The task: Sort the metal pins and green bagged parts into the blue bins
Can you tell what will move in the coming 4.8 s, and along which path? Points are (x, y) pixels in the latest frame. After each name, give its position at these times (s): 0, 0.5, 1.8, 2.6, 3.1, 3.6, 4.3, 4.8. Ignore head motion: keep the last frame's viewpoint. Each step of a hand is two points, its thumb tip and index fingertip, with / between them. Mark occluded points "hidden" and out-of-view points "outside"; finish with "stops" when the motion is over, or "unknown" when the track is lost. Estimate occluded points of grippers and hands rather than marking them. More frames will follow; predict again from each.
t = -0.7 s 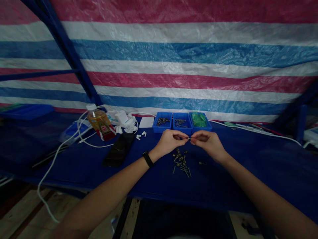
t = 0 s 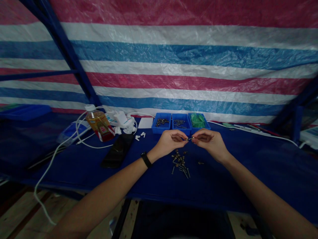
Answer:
short metal pin with head: (201, 163) (201, 163) (201, 163) (201, 163) (202, 163) (203, 163) (187, 144) (189, 141)
left hand: (189, 143)/(187, 140) (190, 145)/(189, 141) (173, 130)/(175, 132) (188, 143)/(186, 146) (160, 117)/(158, 115) (179, 137)/(177, 138) (183, 139)/(186, 140) (188, 142)/(190, 140)
right hand: (192, 141)/(194, 138) (190, 142)/(191, 139) (192, 138)/(194, 135) (187, 138)/(189, 140) (199, 160)/(195, 162) (206, 167)/(201, 167) (188, 146)/(185, 145) (188, 144)/(185, 139)

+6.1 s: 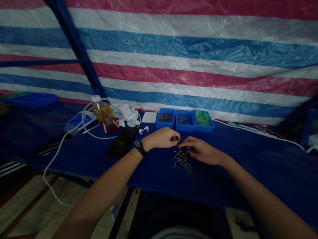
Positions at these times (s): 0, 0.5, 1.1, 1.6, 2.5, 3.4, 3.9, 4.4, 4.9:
small metal pin: hidden (186, 153) (187, 146) (190, 138) (191, 136) (188, 137) hidden hidden hidden
left hand: (176, 143)/(180, 144) (176, 144)/(179, 145) (185, 144)/(183, 143) (189, 140)/(188, 137) (190, 139)/(190, 136) (186, 137)/(188, 137) (166, 104)/(165, 103) (173, 124)/(175, 126) (180, 145)/(181, 143)
right hand: (190, 152)/(177, 149) (189, 152)/(183, 149) (191, 150)/(187, 146) (189, 140)/(192, 138) (193, 139)/(191, 137) (188, 138)/(187, 134) (195, 132)/(192, 130) (188, 153)/(172, 150) (187, 146)/(182, 147)

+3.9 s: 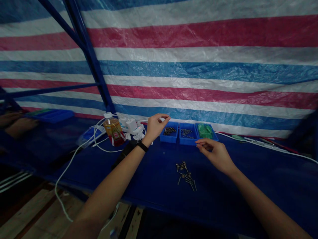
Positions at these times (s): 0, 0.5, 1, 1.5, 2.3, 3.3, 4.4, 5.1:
short metal pin with head: hidden hidden hidden hidden (183, 143) (179, 131) (189, 144) hidden
left hand: (170, 118)/(169, 117) (177, 138)/(179, 139) (184, 159)/(185, 157) (185, 168)/(184, 157) (184, 145)/(182, 141) (179, 133)/(177, 130) (186, 145)/(189, 143) (163, 127)/(166, 125)
right hand: (198, 146)/(195, 144) (192, 168)/(176, 164) (191, 160)/(186, 161) (188, 159)/(185, 157) (191, 154)/(189, 152) (191, 155)/(189, 153) (192, 151)/(190, 146) (181, 116)/(183, 114)

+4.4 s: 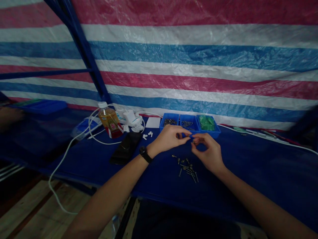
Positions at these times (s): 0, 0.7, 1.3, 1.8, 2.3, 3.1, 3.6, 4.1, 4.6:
short metal pins with heads: hidden hidden hidden (183, 161) (174, 150) (180, 154) (179, 140) (177, 112) hidden
left hand: (188, 137)/(191, 134) (163, 118)/(166, 116) (177, 154)/(182, 155) (179, 161)/(184, 162) (171, 150)/(173, 150) (177, 156)/(180, 155) (179, 146)/(175, 139) (177, 112)/(174, 110) (170, 108)/(171, 107)
right hand: (194, 143)/(192, 138) (183, 106)/(184, 104) (195, 178)/(185, 159) (192, 159)/(189, 159) (187, 161)/(179, 162) (195, 162)/(189, 164) (193, 164)/(184, 167) (193, 164)/(186, 166) (195, 158)/(190, 159)

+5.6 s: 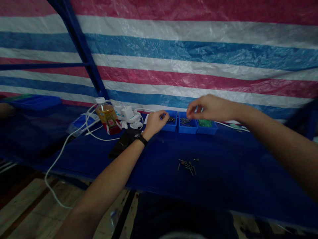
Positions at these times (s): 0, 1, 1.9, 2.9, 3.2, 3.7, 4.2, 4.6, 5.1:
thin metal pin: hidden (190, 161) (192, 150) (194, 140) (194, 140) (196, 139) (197, 138) hidden hidden
left hand: (168, 115)/(169, 118) (184, 162)/(187, 162) (184, 163)/(186, 163) (196, 138)/(195, 137) (197, 138)/(196, 136) (198, 138)/(197, 135) (198, 139)/(197, 136) (190, 120)/(189, 118) (178, 92)/(179, 90)
right hand: (188, 120)/(187, 118) (190, 163)/(190, 162) (194, 156)/(193, 152) (195, 142)/(197, 140) (196, 142)/(197, 139) (196, 141)/(198, 138) (199, 138)/(200, 135) (201, 136)/(202, 134) (202, 135)/(204, 134)

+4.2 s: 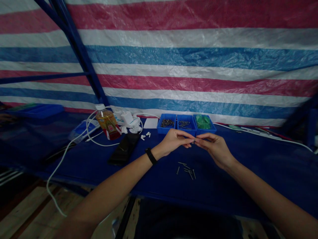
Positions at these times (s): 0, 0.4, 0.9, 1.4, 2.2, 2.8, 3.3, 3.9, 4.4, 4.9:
thin metal pin: hidden hidden hidden hidden hidden hidden hidden (191, 157) (207, 114) (192, 83)
left hand: (195, 142)/(195, 139) (187, 123)/(187, 120) (175, 96)/(176, 94) (168, 102)/(170, 102) (148, 114)/(149, 113) (171, 140)/(168, 142) (175, 168)/(176, 161) (174, 154)/(180, 155) (178, 93)/(178, 95) (158, 115)/(159, 120)
right hand: (196, 141)/(198, 138) (198, 138)/(200, 137) (199, 137)/(202, 136) (199, 137)/(202, 137) (176, 83)/(177, 83) (183, 177)/(177, 161) unknown

